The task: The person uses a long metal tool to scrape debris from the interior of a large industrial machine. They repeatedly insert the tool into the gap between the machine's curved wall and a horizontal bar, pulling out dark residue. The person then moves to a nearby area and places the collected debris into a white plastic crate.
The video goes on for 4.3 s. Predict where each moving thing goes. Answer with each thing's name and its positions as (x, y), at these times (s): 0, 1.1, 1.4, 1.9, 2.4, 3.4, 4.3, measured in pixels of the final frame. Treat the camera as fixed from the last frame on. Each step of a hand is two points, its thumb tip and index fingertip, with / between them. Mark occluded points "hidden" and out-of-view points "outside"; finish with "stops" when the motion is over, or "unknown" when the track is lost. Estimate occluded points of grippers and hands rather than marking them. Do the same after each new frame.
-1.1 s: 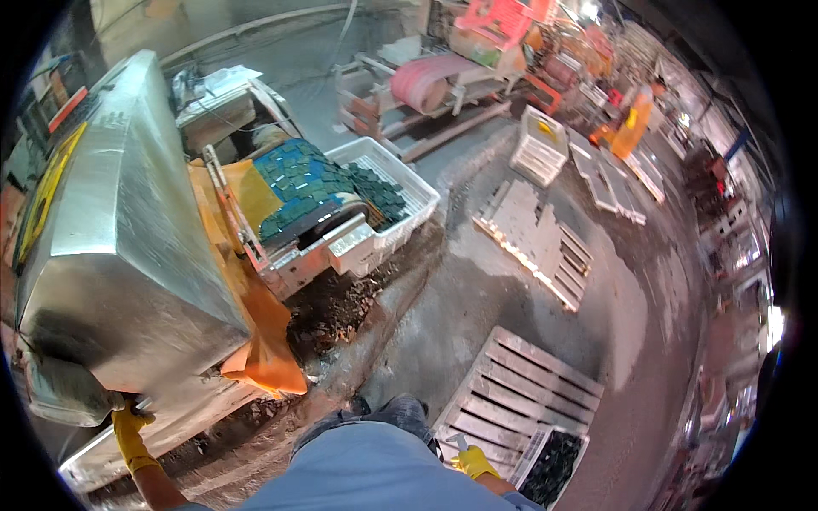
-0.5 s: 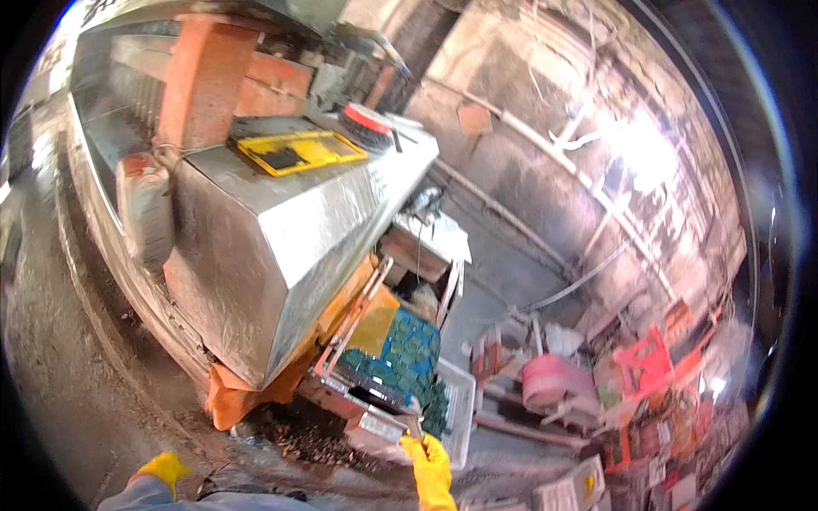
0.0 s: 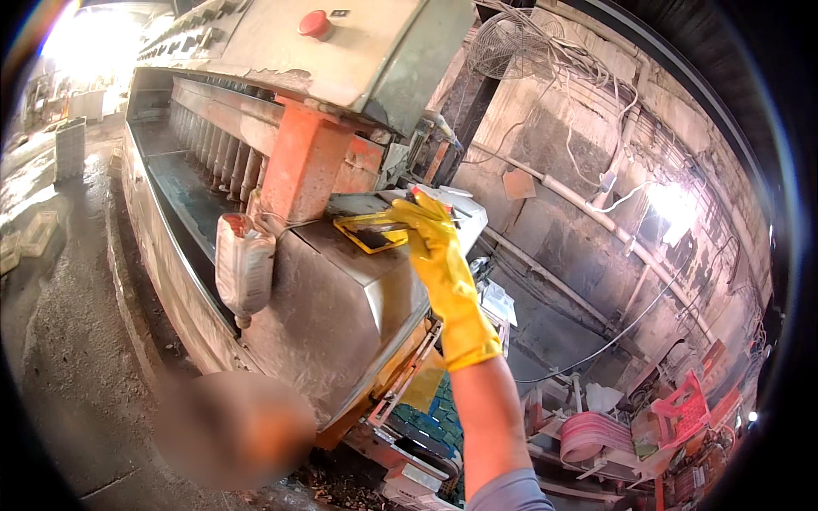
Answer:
corded electric blower with long nozzle: (482, 276) (482, 276) (482, 276) (471, 264) (483, 299) (498, 449) (493, 448)
left hand: outside/(204, 498) (398, 362)/(389, 347) (390, 376)/(380, 363) (401, 376)/(393, 365) (402, 373)/(394, 363) (394, 387)/(374, 372) (395, 383)/(379, 374)
right hand: (418, 236)/(405, 217) outside (480, 411)/(468, 411) (498, 262)/(485, 261) (510, 304)/(491, 307) (513, 468)/(506, 484) (511, 466)/(502, 483)

